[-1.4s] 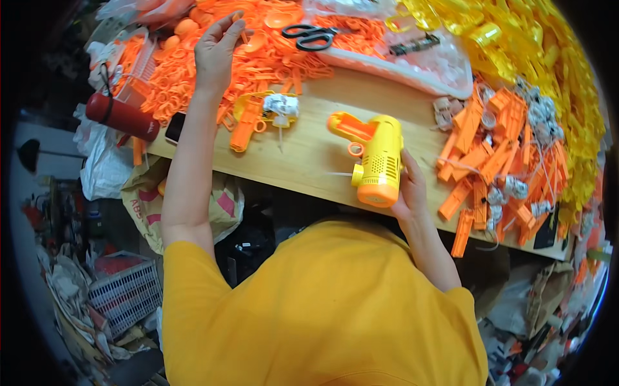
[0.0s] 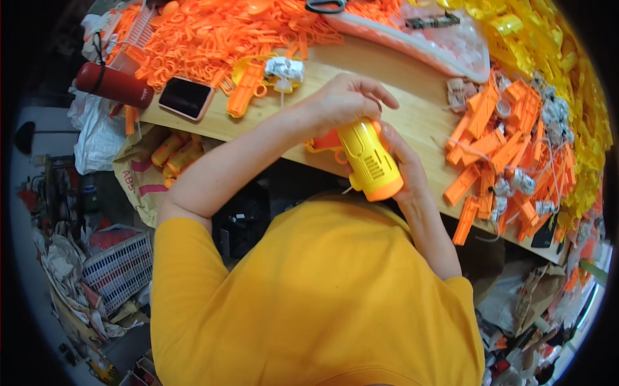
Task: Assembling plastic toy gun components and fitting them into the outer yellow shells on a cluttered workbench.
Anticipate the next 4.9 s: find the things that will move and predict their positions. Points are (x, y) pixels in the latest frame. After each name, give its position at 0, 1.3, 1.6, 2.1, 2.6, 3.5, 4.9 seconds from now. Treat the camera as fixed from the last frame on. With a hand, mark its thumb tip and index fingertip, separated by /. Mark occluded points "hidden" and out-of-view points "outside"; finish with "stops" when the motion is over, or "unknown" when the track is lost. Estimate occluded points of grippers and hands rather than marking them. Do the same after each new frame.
yellow and orange toy gun: (366, 156) (397, 130) (422, 120) (431, 122) (414, 117) (413, 110) (420, 82)
small orange ring: hidden hidden (314, 56) (367, 106) (380, 121) (381, 113) (396, 82)
toy gun half with motor and orange insert: (263, 79) (263, 79) (263, 79) (263, 79) (263, 79) (263, 79) (282, 75)
left hand: (379, 116)/(395, 110) (280, 29)/(271, 28) (313, 51)/(315, 54) (361, 106)/(362, 106) (375, 117)/(380, 104) (406, 158)/(382, 109) (279, 100)/(279, 64)
right hand: (388, 125)/(360, 123) (427, 126)/(393, 116) (456, 121)/(421, 99) (457, 123)/(431, 103) (429, 117)/(407, 101) (426, 111)/(406, 95) (461, 12)/(468, 19)

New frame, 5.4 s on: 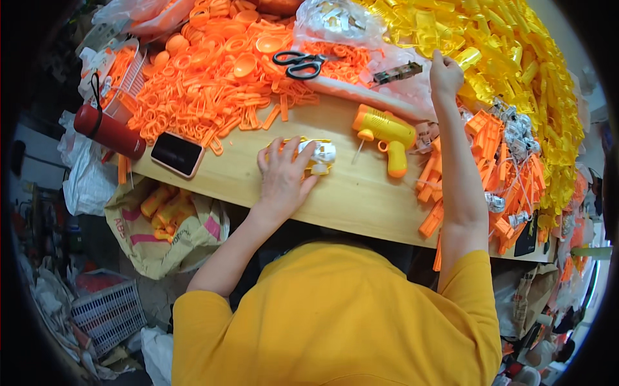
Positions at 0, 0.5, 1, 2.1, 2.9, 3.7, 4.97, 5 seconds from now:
toy gun half with motor and orange insert: (309, 154) (327, 159) (327, 159) (299, 181) (331, 186) (352, 180) (306, 188) (305, 187)
yellow outer shell half: (437, 56) (306, 160) (274, 140) (311, 159) (329, 176) (357, 166) (316, 178) (315, 178)
left hand: (312, 178)/(312, 145) (296, 157)/(307, 138) (279, 148)/(273, 123) (306, 173)/(306, 142) (295, 148)/(307, 155) (317, 161)/(330, 141) (255, 155)/(277, 147) (262, 155)/(281, 148)
right hand: (432, 50)/(431, 62) (301, 170)/(295, 180) (320, 176)/(316, 174) (351, 167)/(347, 161) (337, 195)/(353, 164) (386, 174)/(379, 164) (316, 217)/(329, 167) (314, 215)/(327, 167)

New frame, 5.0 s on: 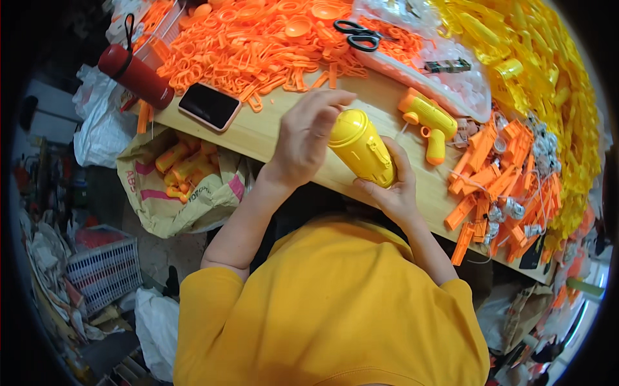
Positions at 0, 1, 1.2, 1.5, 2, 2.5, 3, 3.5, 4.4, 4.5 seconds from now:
toy gun half with motor and orange insert: (358, 152) (376, 167) (374, 174) (376, 152) (385, 162) (385, 158) (386, 159) (406, 178) (379, 187) (375, 189)
yellow outer shell half: (364, 147) (377, 160) (375, 165) (376, 154) (383, 166) (382, 162) (384, 163) (404, 181) (376, 189) (371, 189)
orange muzzle ring: hidden hidden hidden hidden hidden hidden (286, 33) (334, 130) (358, 161) (355, 161)
left hand: (333, 106)/(345, 106) (359, 170)/(377, 150) (371, 186)/(387, 170) (360, 160)/(366, 134) (367, 147)/(369, 134) (270, 19)/(261, 12) (278, 34)/(279, 34) (335, 132)/(335, 104) (372, 154)/(373, 144) (375, 145)/(370, 147)
right hand: (357, 185)/(377, 138) (391, 146)/(366, 163) (389, 150)/(364, 171) (408, 155)/(386, 163) (384, 161)/(383, 137) (387, 150)/(384, 133) (390, 150)/(384, 133) (406, 171)/(400, 150) (366, 195)/(363, 160) (363, 196)/(359, 162)

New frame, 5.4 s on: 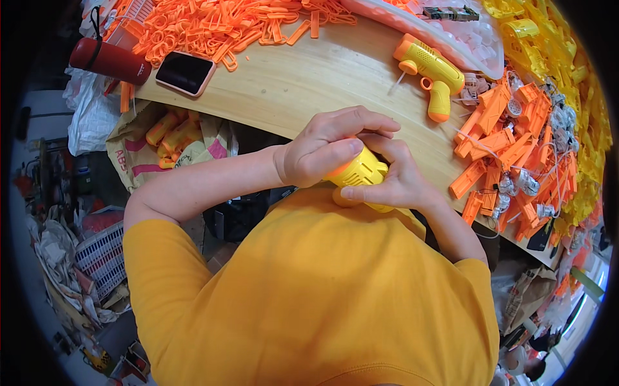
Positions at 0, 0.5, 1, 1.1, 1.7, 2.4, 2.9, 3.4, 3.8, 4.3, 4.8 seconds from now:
toy gun half with motor and orange insert: (363, 174) (358, 133) (359, 126) (362, 128) (366, 104) (343, 103) (345, 121) (332, 136) (331, 109) (326, 109) (359, 113)
yellow outer shell half: (360, 176) (351, 141) (354, 135) (357, 133) (377, 86) (347, 90) (348, 120) (336, 135) (328, 100) (323, 100) (366, 114)
orange muzzle ring: (340, 166) (323, 115) (322, 108) (329, 97) hidden hidden hidden hidden hidden hidden (353, 154)
orange dome cap: hidden hidden hidden hidden hidden (315, 48) (343, 118) (327, 126) (339, 106) (332, 104) (374, 74)
left hand: (356, 149)/(388, 133) (337, 113)/(346, 92) (320, 91)/(333, 83) (323, 66)/(338, 75) (303, 5)/outside (326, 6)/(329, 18) (379, 69)/(357, 75) (355, 80)/(335, 89) outside outside (296, 46)/(300, 39)
right hand: (346, 194)/(344, 150) (350, 157)/(359, 106) (374, 126)/(373, 114) (383, 115)/(370, 108) (353, 128)/(382, 76) (322, 116)/(350, 74) (311, 125)/(333, 85) (309, 136)/(322, 102) (316, 124)/(339, 86) (314, 124)/(336, 83) (361, 84)/(360, 76)

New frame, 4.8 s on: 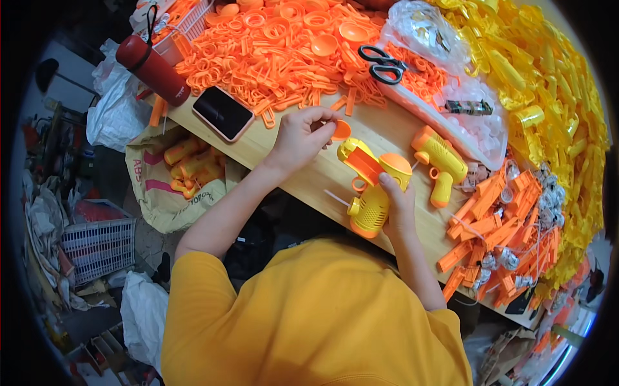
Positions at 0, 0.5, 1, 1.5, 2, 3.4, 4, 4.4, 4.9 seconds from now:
toy gun half with motor and orange insert: (375, 195) (374, 206) (374, 214) (387, 206) (407, 195) (370, 208) (399, 199) (400, 198) (414, 194)
yellow outer shell half: (381, 197) (380, 208) (379, 216) (393, 208) (414, 196) (377, 205) (407, 200) (407, 198) (420, 196)
orange muzzle ring: (364, 230) (364, 240) (370, 255) (375, 241) (402, 231) (385, 241) (401, 237) (398, 236) (405, 233)
orange dome cap: (395, 163) (390, 171) (383, 177) (405, 174) (421, 159) hidden (402, 161) (406, 160) (428, 156)
small orange handle cap: (340, 129) (347, 157) (332, 182) (360, 159) (372, 154) (323, 195) (355, 170) (360, 167) (378, 150)
small orange sight piece: hidden hidden hidden hidden (329, 132) (383, 183) (420, 182) (422, 183) hidden
left hand: (334, 123)/(339, 116) (339, 153)/(343, 150) (349, 147)/(345, 167) (345, 107)/(339, 99) (332, 134)/(330, 127) (384, 162)/(389, 156) (351, 98)/(345, 90) (356, 98)/(349, 93) (338, 64)/(333, 64)
right hand: (383, 173)/(382, 161) (381, 181)/(374, 173) (374, 194)/(369, 179) (407, 182)/(388, 177) (432, 189)/(406, 176) (391, 186)/(365, 185) (425, 189)/(391, 181) (426, 190)/(395, 181) (441, 192)/(410, 173)

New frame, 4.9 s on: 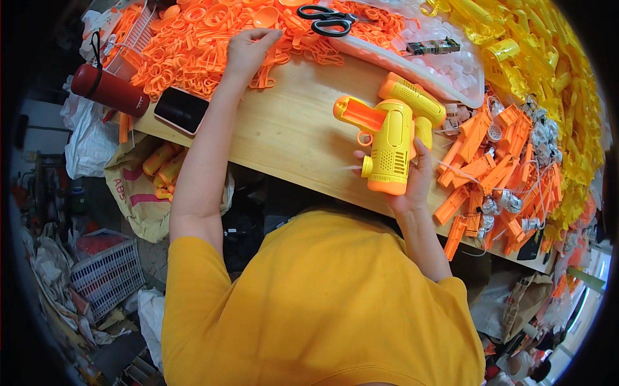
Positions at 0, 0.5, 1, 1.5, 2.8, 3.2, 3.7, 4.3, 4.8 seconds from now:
toy gun half with motor and orange insert: (389, 145) (403, 137) (397, 128) (383, 128) (329, 134) (321, 130) (323, 136) stops
yellow outer shell half: (397, 146) (409, 139) (403, 131) (389, 131) (329, 130) (321, 126) (324, 133) stops
orange muzzle ring: (387, 187) (392, 178) (377, 165) (365, 167) (288, 134) (281, 131) (283, 138) stops
orange dome cap: (397, 102) hidden hidden hidden (366, 119) (357, 115) (357, 121) stops
small orange handle cap: (340, 107) (361, 87) (367, 75) (353, 73) (362, 174) stops
small orange ring: hidden (293, 79) (334, 132) (352, 136) (304, 152) (299, 147) (302, 155) stops
orange oval loop: hidden hidden hidden hidden hidden hidden (279, 73) (282, 68) (301, 68)
small yellow oval insert: hidden hidden hidden hidden hidden hidden hidden outside (353, 53)
left hand: (283, 32)/(280, 34) (290, 56)/(287, 55) (326, 123)/(331, 126) (355, 140)/(350, 116) (285, 104)/(294, 130) (264, 83)/(257, 78) (259, 85)/(260, 80) (276, 86)/(278, 77) (288, 81)/(292, 70)
right hand: (419, 137)/(382, 124) (437, 134)/(398, 116) (413, 125)/(395, 110) (395, 126)/(379, 108) (348, 129)/(349, 116) (346, 133)/(359, 111) (393, 3)/(397, 2) outside (370, 46)/(369, 41)

